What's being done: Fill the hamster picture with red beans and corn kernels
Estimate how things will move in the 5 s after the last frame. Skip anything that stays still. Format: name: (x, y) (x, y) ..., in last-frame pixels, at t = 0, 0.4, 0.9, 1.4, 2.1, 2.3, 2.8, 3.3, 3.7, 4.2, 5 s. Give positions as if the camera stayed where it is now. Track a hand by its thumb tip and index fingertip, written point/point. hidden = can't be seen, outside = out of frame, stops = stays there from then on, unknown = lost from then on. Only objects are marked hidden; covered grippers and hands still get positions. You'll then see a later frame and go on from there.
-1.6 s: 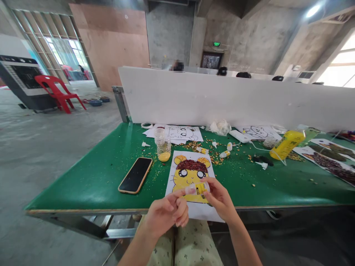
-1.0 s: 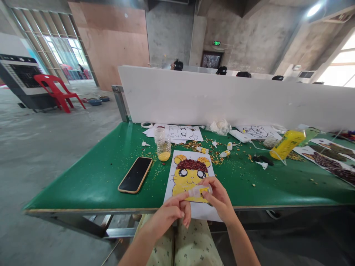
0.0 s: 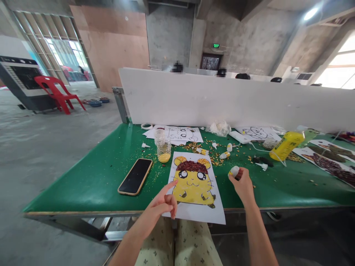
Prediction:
small red bean: hidden hidden hidden (208, 179) (201, 187) (200, 187) (201, 187) (199, 188) (198, 188) (221, 180) (204, 174)
left hand: (171, 205)/(177, 181) (175, 207)/(180, 183) (177, 206)/(182, 181) (188, 219)/(187, 179) (196, 234)/(201, 189) (195, 235)/(201, 189) (194, 233)/(199, 191) (193, 227)/(198, 190) (193, 223)/(197, 185) (180, 197)/(171, 171) (170, 190)/(163, 170)
right hand: (229, 173)/(236, 168) (232, 175)/(237, 169) (217, 175)/(215, 178) (211, 180)/(209, 181) (206, 188)/(209, 190) (206, 189)/(208, 191) (206, 191)/(204, 195) (205, 191)/(204, 197) (205, 193)/(205, 197) (225, 182)/(226, 186) (204, 174)/(205, 176)

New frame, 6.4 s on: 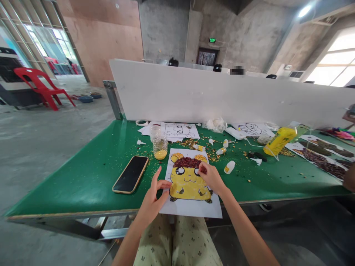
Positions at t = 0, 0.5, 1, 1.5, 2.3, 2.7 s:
right hand: (199, 171)/(201, 173) (202, 168)/(204, 170) (199, 171)/(200, 172) (190, 166)/(188, 167) (195, 160)/(194, 161) (208, 173)/(207, 167)

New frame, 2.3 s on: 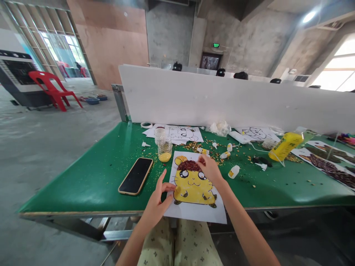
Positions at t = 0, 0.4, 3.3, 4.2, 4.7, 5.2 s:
yellow hamster picture with beans and corn: (194, 183) (194, 183) (275, 185) stops
left hand: (172, 192)/(165, 170) (172, 194)/(167, 171) (173, 191)/(165, 170) (186, 164)/(188, 152) (190, 175)/(193, 152) (192, 174)/(194, 153)
right hand: (199, 163)/(198, 164) (212, 177)/(211, 171) (289, 166)/(295, 160) (198, 150)/(195, 148) (192, 157)/(190, 158) (194, 157)/(193, 160)

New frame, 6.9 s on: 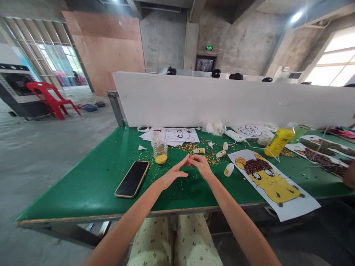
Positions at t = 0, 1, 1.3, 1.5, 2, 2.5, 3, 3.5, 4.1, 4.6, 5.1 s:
left hand: (187, 175)/(190, 154) (188, 176)/(190, 155) (188, 176)/(190, 154) (188, 175)/(190, 154) (177, 174)/(187, 154) (194, 206)/(184, 166) (188, 204)/(184, 167) (190, 206)/(183, 168) (187, 206)/(184, 169) (189, 206)/(183, 169) (187, 208)/(183, 171)
right hand: (188, 159)/(189, 163) (188, 159)/(190, 163) (189, 159)/(189, 162) (190, 158)/(191, 162) (192, 163)/(189, 160) (189, 173)/(183, 171) (190, 170)/(188, 172) (188, 173)/(185, 175) (191, 171)/(188, 173) (187, 174)/(185, 177) (191, 175)/(187, 174)

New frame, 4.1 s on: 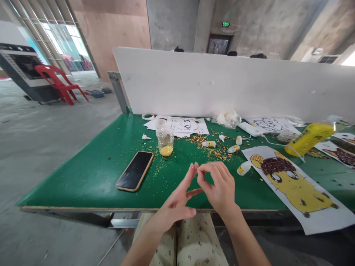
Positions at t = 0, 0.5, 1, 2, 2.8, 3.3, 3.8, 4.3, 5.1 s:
left hand: (196, 213)/(193, 167) (198, 212)/(192, 167) (197, 216)/(192, 169) (191, 227)/(196, 178) (191, 224)/(204, 181) (188, 225)/(200, 181) (190, 225)/(201, 182) (189, 228)/(199, 184) (190, 224)/(199, 184)
right hand: (202, 170)/(199, 173) (197, 173)/(194, 176) (201, 174)/(197, 174) (201, 185)/(193, 181) (204, 182)/(200, 185) (205, 185)/(200, 184) (201, 184)/(200, 187) (206, 182)/(203, 184) (203, 186)/(201, 190)

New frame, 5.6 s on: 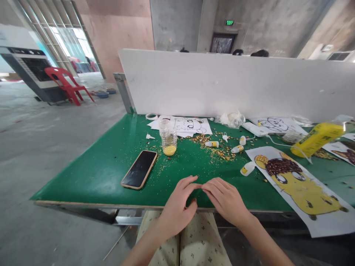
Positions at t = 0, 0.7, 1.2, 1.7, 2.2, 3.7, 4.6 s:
yellow hamster picture with beans and corn: (298, 185) (298, 185) (290, 167) (301, 133) (220, 148) (198, 188) (198, 188)
left hand: (193, 200)/(204, 187) (190, 193)/(196, 184) (190, 192)/(196, 183) (175, 201)/(181, 189) (153, 201)/(157, 182) (190, 165)/(198, 159) (191, 163)/(202, 157)
right hand: (207, 189)/(202, 190) (330, 231)/(316, 204) (326, 190)/(302, 174) (303, 100)/(304, 104) (238, 138)/(228, 136) (201, 159)/(198, 151) (197, 153)/(194, 154)

